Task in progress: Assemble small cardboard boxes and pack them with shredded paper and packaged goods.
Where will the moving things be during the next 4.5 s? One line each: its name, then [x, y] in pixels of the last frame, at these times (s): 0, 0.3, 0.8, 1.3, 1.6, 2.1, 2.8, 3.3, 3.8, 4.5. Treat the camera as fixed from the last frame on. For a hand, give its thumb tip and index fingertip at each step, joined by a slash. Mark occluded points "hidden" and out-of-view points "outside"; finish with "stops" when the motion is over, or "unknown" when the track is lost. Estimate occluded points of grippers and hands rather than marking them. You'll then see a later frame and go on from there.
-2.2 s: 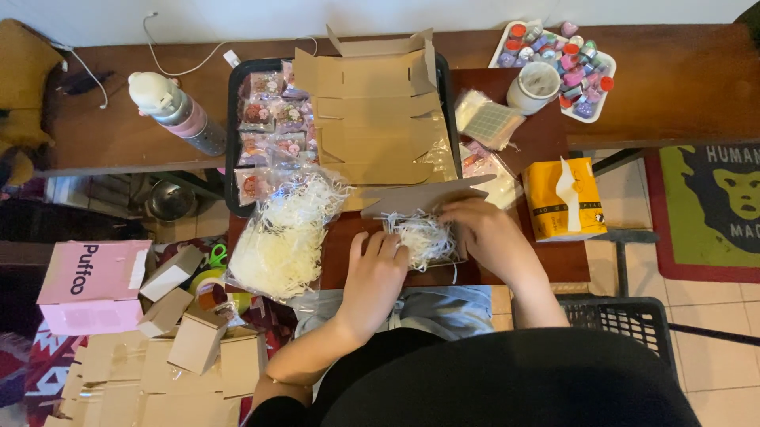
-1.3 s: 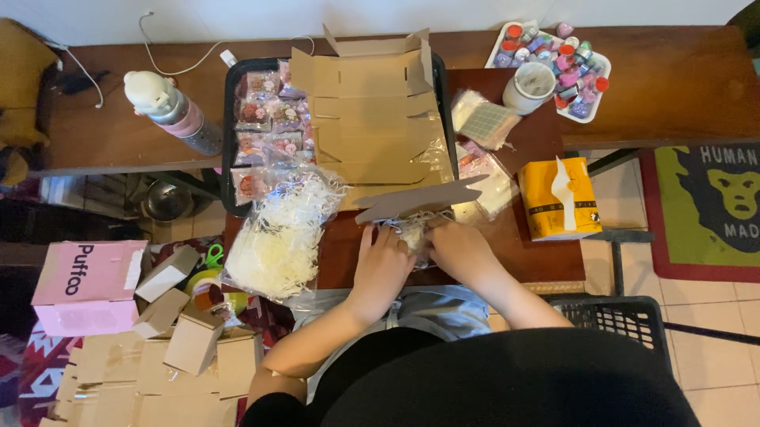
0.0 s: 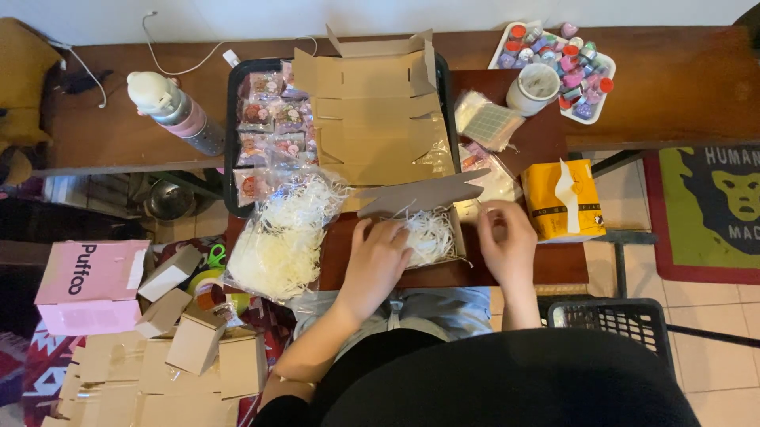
clump of white shredded paper: [426, 237] [426, 238] [423, 230] [407, 235] [413, 235] [413, 235] hidden hidden hidden hidden
clear packet of pink goods: [253, 185] [253, 185] [253, 185] [253, 186] [252, 180] [392, 222] [408, 232] [411, 236] [411, 236] hidden
clear packet of pink goods: [255, 149] [255, 149] [255, 149] [255, 149] [255, 149] [255, 149] [255, 149] [255, 143] [239, 130] [439, 227]
left hand: [408, 252]/[406, 233] [417, 255]/[413, 234] [407, 248]/[413, 225] [264, 202]/[250, 173] [261, 194]/[248, 168] [393, 241]/[381, 218] [407, 261]/[396, 239] [269, 157]/[257, 141] [237, 133]/[229, 125] [423, 239]/[426, 226]
right hand: [470, 218]/[474, 208] [465, 213]/[473, 200] [439, 241]/[430, 232] [431, 231]/[423, 225] [433, 237]/[424, 230] [434, 232]/[428, 215] [422, 242]/[412, 232] [354, 179]/[342, 171] [377, 185]/[366, 176] [476, 229]/[471, 218]

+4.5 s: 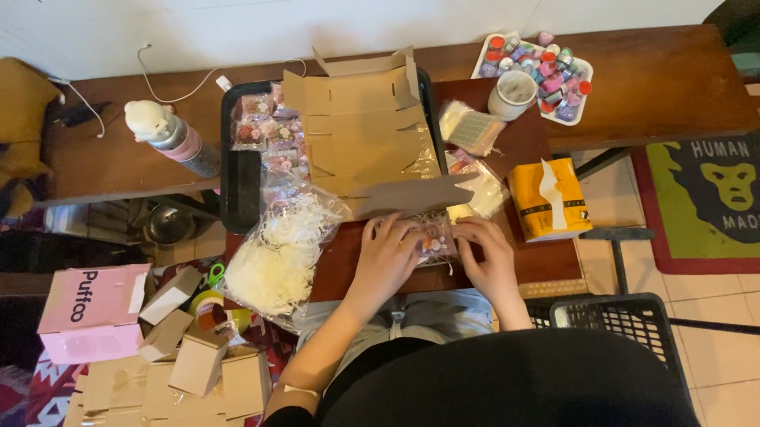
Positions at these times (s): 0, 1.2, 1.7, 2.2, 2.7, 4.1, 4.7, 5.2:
small brown cardboard box: [419, 227] [419, 227] [419, 227] [419, 227] [419, 227] [419, 227] [418, 234] [410, 239]
clear packet of pink goods: [430, 237] [414, 242] [405, 240] [408, 246] [396, 242] [389, 251] [398, 249] [398, 249]
left hand: [415, 249]/[417, 237] [418, 279]/[400, 248] [412, 281]/[414, 264] [411, 275]/[400, 245] [396, 291]/[390, 251] [377, 254]/[390, 237] [418, 268]/[407, 232] [373, 249]/[363, 224]
right hand: [466, 237]/[461, 226] [426, 272]/[426, 254] [423, 267]/[421, 242] [426, 271]/[423, 259] [408, 266]/[409, 256] [437, 211]/[431, 199] [463, 208]/[467, 197] [457, 223]/[465, 209]

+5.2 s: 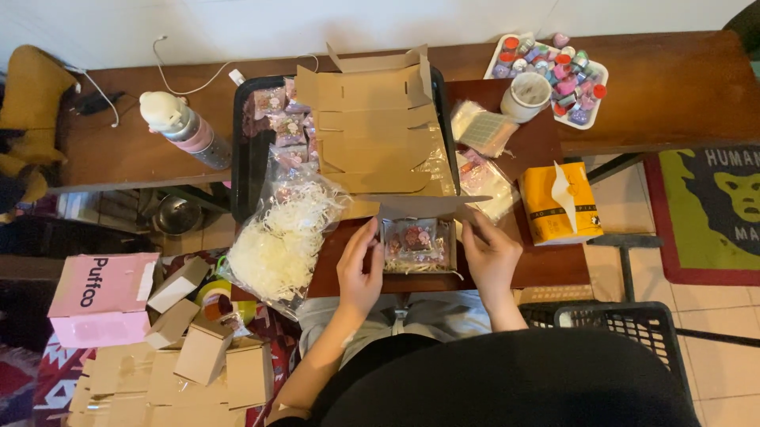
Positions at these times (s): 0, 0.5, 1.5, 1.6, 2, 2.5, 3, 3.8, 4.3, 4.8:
small brown cardboard box: [418, 238] [416, 249] [403, 250] [403, 249] [400, 262] [414, 261] [414, 241] [407, 233] [405, 245] [403, 245]
left hand: [381, 247]/[372, 221] [381, 251]/[374, 246] [365, 238]/[363, 228] [362, 244]/[364, 226] [371, 289]/[355, 249] [388, 265]/[374, 232] [402, 260]/[373, 240] [390, 248]/[369, 230] [375, 237]/[368, 219] [372, 234]/[369, 218]
right hand: [467, 224]/[475, 211] [459, 264]/[460, 219] [438, 256]/[441, 226] [438, 265]/[437, 236] [436, 297]/[432, 250] [448, 248]/[442, 239] [430, 253]/[459, 220] [443, 251]/[447, 229] [451, 252]/[445, 234] [451, 241]/[448, 235]

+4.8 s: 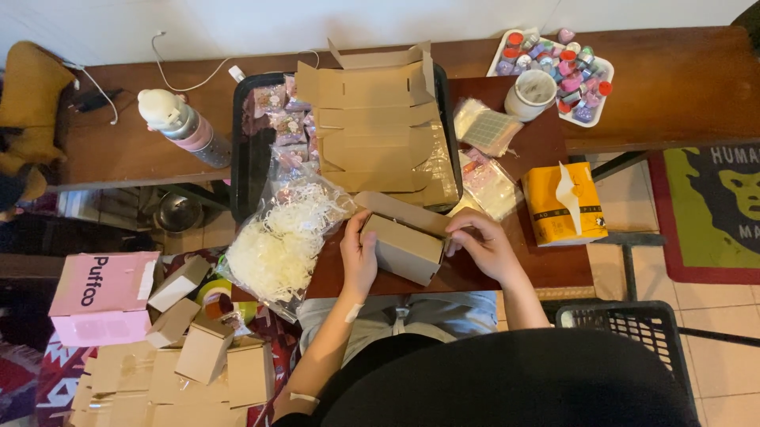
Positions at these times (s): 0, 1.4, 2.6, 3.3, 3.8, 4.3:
small brown cardboard box: [404, 241] [413, 245] [416, 241] [417, 250] stops
left hand: [372, 230]/[369, 214] [398, 255]/[357, 219] [391, 248]/[373, 223] [395, 250]/[374, 234] [404, 259]/[380, 242] [425, 274]/[397, 260]
right hand: [452, 237]/[449, 231] [444, 269]/[455, 244] [445, 264]/[457, 233] [453, 250]/[456, 233] [450, 246]/[454, 229] [409, 252]/[429, 217]

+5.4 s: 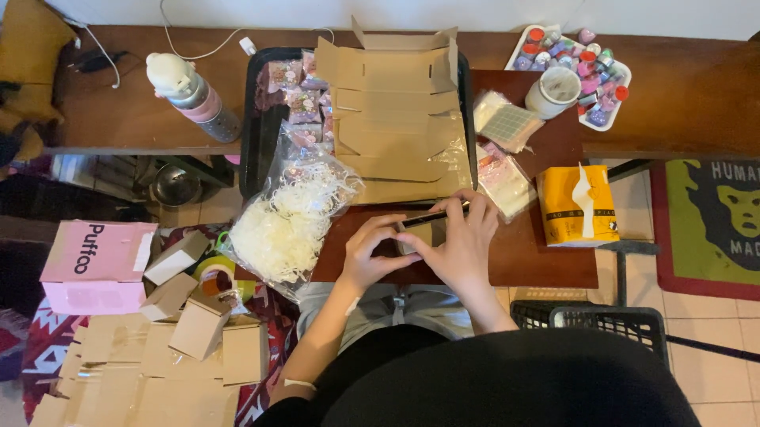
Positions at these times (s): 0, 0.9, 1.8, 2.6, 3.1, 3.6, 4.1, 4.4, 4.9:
small brown cardboard box: [425, 231] [425, 231] [442, 232] [455, 235] [443, 243] [550, 186] [536, 181] stops
flat die-cut cardboard box blank: [387, 103] [387, 103] [387, 103] [387, 103] [387, 103] [387, 103] [387, 103] [399, 95] [415, 142]
left hand: [418, 255]/[394, 237] [414, 256]/[391, 229] [414, 260]/[404, 245] [442, 260]/[433, 228] [419, 269]/[393, 212] [427, 268]/[428, 230] [373, 249]/[372, 231] [380, 234]/[381, 221] [371, 226]/[366, 210]
right hand: [400, 238]/[440, 210] [402, 240]/[441, 212] [457, 255]/[468, 242] [467, 236]/[452, 226] [457, 264]/[450, 233] [505, 231]/[533, 221] [473, 202]/[490, 177] [448, 177]/[431, 155] [512, 182]/[502, 171]

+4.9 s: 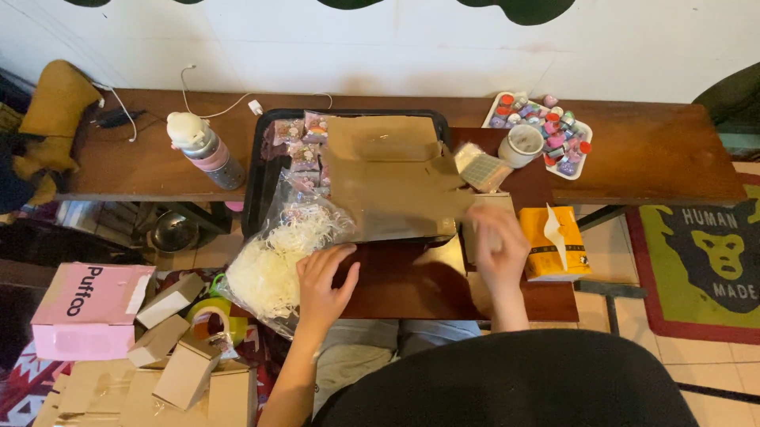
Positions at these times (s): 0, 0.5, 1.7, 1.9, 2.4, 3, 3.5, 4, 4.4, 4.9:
flat die-cut cardboard box blank: [392, 190] [395, 214] [404, 239] [402, 243] [405, 248] [407, 253] [414, 255] [438, 217] [430, 219] [404, 225]
left hand: [357, 265]/[352, 251] [378, 284]/[354, 249] [382, 298]/[375, 271] [374, 279]/[350, 251] [389, 286]/[375, 250] [380, 304]/[365, 262] [332, 283]/[344, 259] [329, 250]/[302, 217] [424, 309]/[398, 253] [383, 313]/[367, 266]
right hand: [481, 223]/[470, 213] [434, 290]/[427, 279] [447, 272]/[463, 250] [444, 270]/[461, 235] [445, 279]/[445, 246] [452, 271]/[473, 244] [479, 267]/[506, 257] [493, 248]/[505, 228] [465, 263]/[500, 240] [454, 268]/[457, 254]

